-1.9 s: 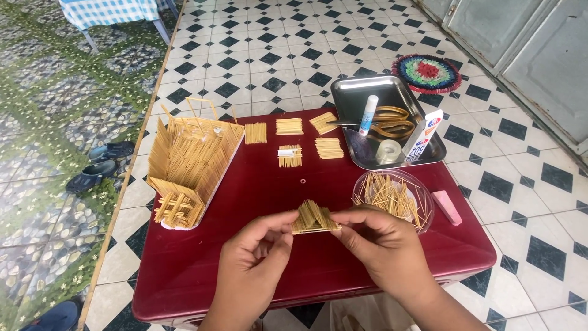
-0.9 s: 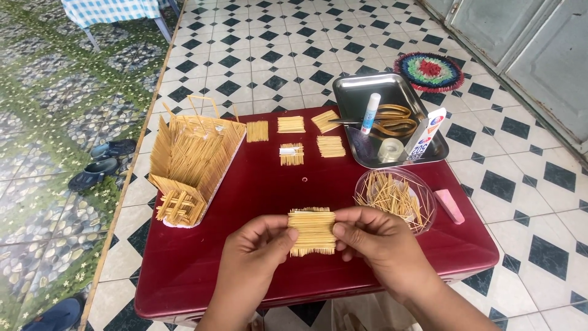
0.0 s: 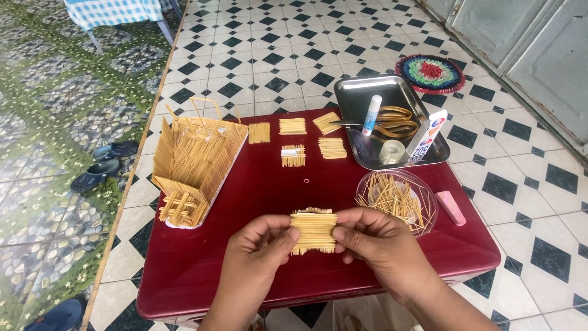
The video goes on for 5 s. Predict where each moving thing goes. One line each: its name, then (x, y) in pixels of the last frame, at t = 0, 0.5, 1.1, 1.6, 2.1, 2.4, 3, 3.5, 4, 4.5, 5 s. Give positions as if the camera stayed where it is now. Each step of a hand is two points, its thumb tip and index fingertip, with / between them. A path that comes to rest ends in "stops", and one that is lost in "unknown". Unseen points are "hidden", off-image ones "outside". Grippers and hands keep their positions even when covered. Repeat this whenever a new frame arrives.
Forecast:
peaked toothpick roof piece: (313, 231) (319, 222) (315, 223) (315, 228) (320, 227) (321, 227) (316, 221) (319, 220) (317, 229) stops
left hand: (298, 234)/(297, 223) (301, 235)/(303, 223) (297, 233)/(296, 222) (295, 230)/(296, 221) (293, 230)/(298, 218) (294, 229)/(299, 217) (293, 227)/(296, 211) (295, 230)/(299, 218) (292, 229)/(298, 215) (301, 235)/(301, 219) (293, 231)/(298, 213)

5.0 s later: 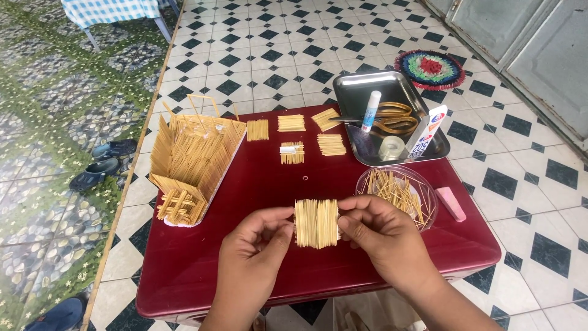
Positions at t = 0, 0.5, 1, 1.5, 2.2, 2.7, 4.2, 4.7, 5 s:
left hand: (292, 228)/(296, 210) (297, 233)/(294, 211) (298, 228)/(297, 227) stops
right hand: (341, 222)/(337, 208) (346, 230)/(334, 203) (337, 229)/(332, 221) stops

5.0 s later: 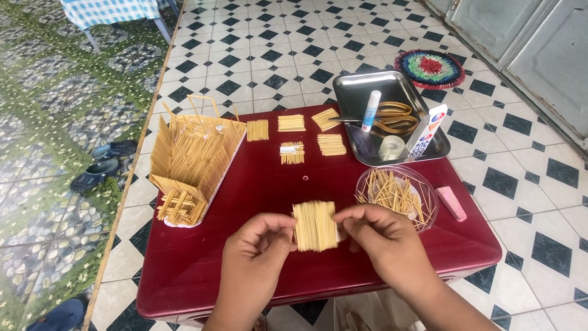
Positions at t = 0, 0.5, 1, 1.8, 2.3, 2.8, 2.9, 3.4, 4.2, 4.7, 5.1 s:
peaked toothpick roof piece: (316, 225) (316, 226) (315, 221) (317, 222) (326, 234) (329, 233) (328, 234) (326, 232) (322, 228) (316, 226) (321, 232)
left hand: (289, 233)/(298, 224) (297, 231)/(300, 214) (288, 239)/(298, 224) (300, 233)/(298, 227) (321, 245)/(320, 236) (323, 246)/(314, 232) (322, 245)/(313, 233) (319, 244)/(309, 230) (310, 240)/(302, 223) (296, 235)/(298, 223) (313, 242)/(309, 235)
right hand: (347, 222)/(333, 219) (337, 230)/(331, 212) (344, 228)/(332, 216) (337, 229)/(337, 222) (334, 234)/(338, 222) stops

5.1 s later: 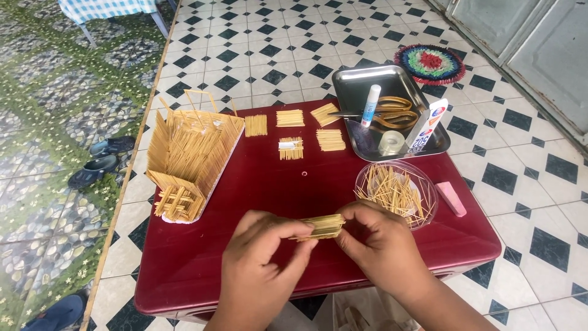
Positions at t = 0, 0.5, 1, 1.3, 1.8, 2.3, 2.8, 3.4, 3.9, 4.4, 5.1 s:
peaked toothpick roof piece: (320, 227) (319, 228) (315, 220) (313, 223) (316, 225) (308, 233) (310, 239) (139, 196) (166, 199) stops
left hand: (311, 238)/(308, 230) (310, 238)/(308, 228) (302, 236)/(300, 221) (305, 236)/(304, 219) (289, 218)/(298, 218) (311, 241)/(308, 228) (311, 238)/(323, 245) (158, 201)/(118, 186) (185, 209)/(141, 185) (187, 207)/(148, 186) (73, 192)/(90, 189)
right hand: (334, 230)/(336, 221) (332, 231)/(334, 222) (332, 228)/(335, 218) (332, 225)/(332, 218) (323, 244)/(326, 236) (315, 259)/(312, 251) (317, 262)/(312, 251) (331, 241)/(325, 224) stops

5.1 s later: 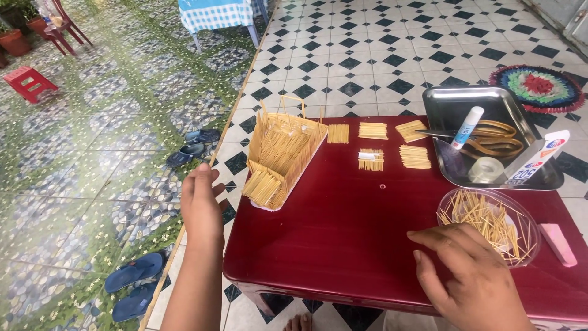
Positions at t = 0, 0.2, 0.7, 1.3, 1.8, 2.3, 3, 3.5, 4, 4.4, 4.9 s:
peaked toothpick roof piece: (263, 188) (263, 188) (264, 186) (264, 188) (212, 160) (249, 176) (261, 185) (263, 186) (263, 187) (230, 164) (216, 166)
left hand: (202, 168)/(208, 168) (212, 167)/(215, 165) (281, 202)/(247, 171) (275, 203)/(243, 172) (196, 171)/(228, 154) (261, 187)/(225, 160) (271, 199)/(238, 169) (272, 199)/(241, 171) (276, 202)/(241, 170) (233, 175)/(228, 163) (198, 171)/(231, 160)

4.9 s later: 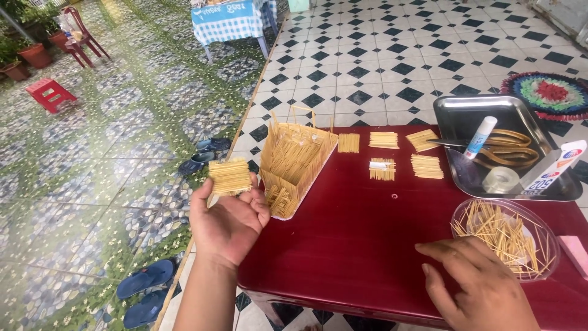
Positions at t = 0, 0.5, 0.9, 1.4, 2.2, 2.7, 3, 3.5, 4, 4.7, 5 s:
peaked toothpick roof piece: (230, 177) (251, 185) (271, 195) (274, 196) (277, 198) (274, 195) (277, 196) (275, 195) (277, 197) (249, 183) (234, 187)
left hand: (213, 181)/(244, 170) (260, 193)/(243, 179) (280, 208)/(259, 183) (283, 210)/(261, 184) (286, 211)/(268, 189) (277, 199)/(263, 189) (276, 202)/(265, 196) (283, 202)/(262, 188) (286, 210)/(261, 184) (258, 185)/(248, 176) (224, 186)/(235, 177)

